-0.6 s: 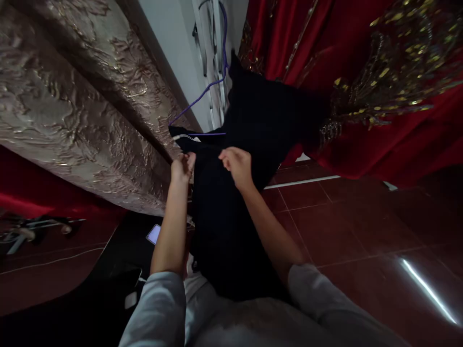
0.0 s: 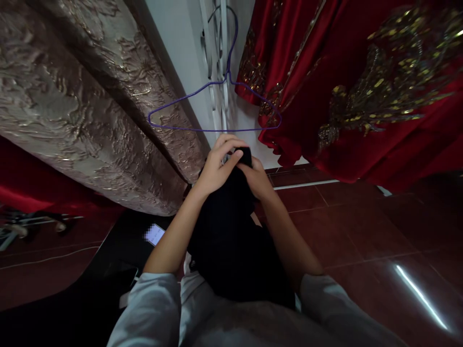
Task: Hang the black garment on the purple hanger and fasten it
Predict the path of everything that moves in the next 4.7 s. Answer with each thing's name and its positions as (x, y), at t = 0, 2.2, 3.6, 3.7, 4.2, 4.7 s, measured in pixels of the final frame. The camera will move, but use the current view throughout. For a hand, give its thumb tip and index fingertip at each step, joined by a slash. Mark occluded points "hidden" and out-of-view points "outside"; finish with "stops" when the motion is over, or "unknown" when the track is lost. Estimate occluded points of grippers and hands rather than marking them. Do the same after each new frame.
black garment: (228, 222) (234, 181) (216, 187) (216, 172) (230, 189) (231, 180)
purple hanger: (219, 101) (227, 84) (183, 88) (195, 61) (225, 107) (219, 104)
left hand: (243, 150)/(249, 148) (189, 101)/(190, 101) (112, 98)/(110, 83) (114, 122)/(121, 112) (216, 155)/(207, 159) (213, 171)/(209, 184)
right hand: (231, 159)/(231, 158) (306, 94)/(290, 110) (280, 67)/(272, 81) (303, 51)/(291, 64) (317, 104)/(304, 110) (218, 196)/(219, 197)

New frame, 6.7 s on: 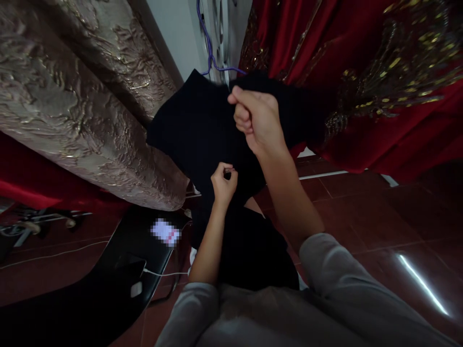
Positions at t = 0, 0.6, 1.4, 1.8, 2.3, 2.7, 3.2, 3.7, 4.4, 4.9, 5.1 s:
black garment: (235, 178) (228, 181) (230, 218) (233, 222) (227, 214) (224, 204) (233, 186) (238, 175) (237, 175) (234, 176) (229, 185)
purple hanger: (216, 71) (216, 71) (216, 71) (216, 71) (216, 71) (216, 71) (226, 81) (235, 67) (222, 76) (213, 78) (208, 81)
left hand: (233, 170)/(233, 168) (219, 95)/(209, 101) (219, 150)/(221, 154) (224, 172)/(233, 177) (184, 176)/(179, 177) (161, 127)/(166, 127) (181, 112)/(182, 109) (195, 127)/(195, 128) (175, 130)/(176, 131) (163, 132)/(158, 119) (173, 137)/(164, 122)
right hand: (232, 72)/(229, 106) (225, 112)/(231, 129) (232, 175)/(239, 161) (230, 167)/(218, 163) (231, 129)/(237, 137) (249, 128)/(263, 134) (302, 108)/(302, 84) (335, 71)/(343, 32) (314, 80)/(306, 80) (320, 44)/(281, 91) unknown

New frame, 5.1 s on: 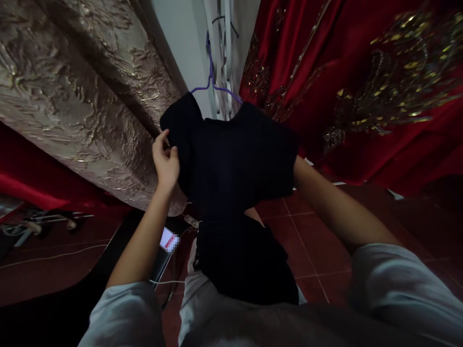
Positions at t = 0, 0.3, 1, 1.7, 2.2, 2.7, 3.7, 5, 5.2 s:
black garment: (230, 193) (228, 193) (227, 227) (226, 206) (233, 189) (237, 189) (234, 184) (226, 183) (232, 189)
purple hanger: (213, 96) (215, 95) (171, 117) (207, 134) (218, 121) (229, 107) stops
left hand: (179, 146)/(171, 131) (180, 149)/(168, 136) (173, 114)/(182, 119) (165, 139)/(158, 119) (221, 178)/(231, 153) (235, 182)/(230, 191) (235, 186)/(210, 166) (162, 117)/(167, 118) (201, 155)/(199, 157)

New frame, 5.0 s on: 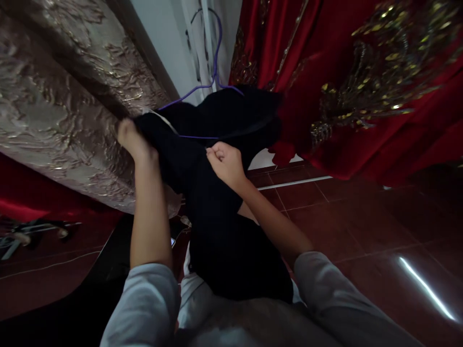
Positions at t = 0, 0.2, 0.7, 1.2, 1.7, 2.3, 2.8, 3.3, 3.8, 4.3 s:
black garment: (217, 183) (224, 188) (223, 228) (223, 207) (219, 212) (226, 192) (225, 187) (224, 213) (214, 216) (224, 191)
purple hanger: (210, 106) (210, 106) (210, 106) (210, 106) (210, 106) (221, 89) (219, 88) (193, 102) (177, 157) (215, 110)
left hand: (145, 117)/(152, 118) (192, 156)/(190, 157) (232, 152)/(235, 152) (187, 173)/(188, 167) (157, 143)/(160, 145) (175, 114)/(166, 99) (178, 118)/(175, 112) (178, 93)/(196, 100) (169, 140)/(168, 129) (204, 177)/(206, 166)
right hand: (209, 151)/(215, 161) (223, 157)/(224, 165) (216, 179)/(219, 166) (239, 136)/(246, 128) (247, 131)/(260, 142) (301, 105)/(294, 117) (299, 97)/(280, 111) (255, 206)/(243, 175) (252, 138)/(256, 145) (310, 92)/(296, 104)

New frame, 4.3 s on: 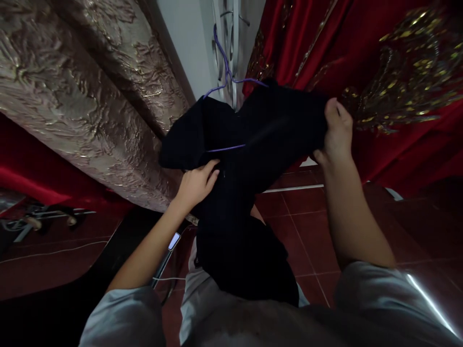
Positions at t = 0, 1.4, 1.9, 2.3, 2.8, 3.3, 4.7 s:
black garment: (235, 188) (232, 181) (233, 181) (233, 188) (229, 190) (232, 199) (228, 210)
left hand: (215, 173)/(218, 163) (221, 182)/(205, 180) (232, 181)/(226, 179) (233, 180)/(232, 174) (222, 108)/(218, 112) (199, 157)/(199, 162) (181, 168)/(177, 170)
right hand: (330, 94)/(314, 106) (235, 176)/(236, 191) (228, 176)/(231, 187) (234, 90)/(231, 118) (227, 131)/(230, 145) (228, 169)/(232, 178) (245, 130)/(256, 140)

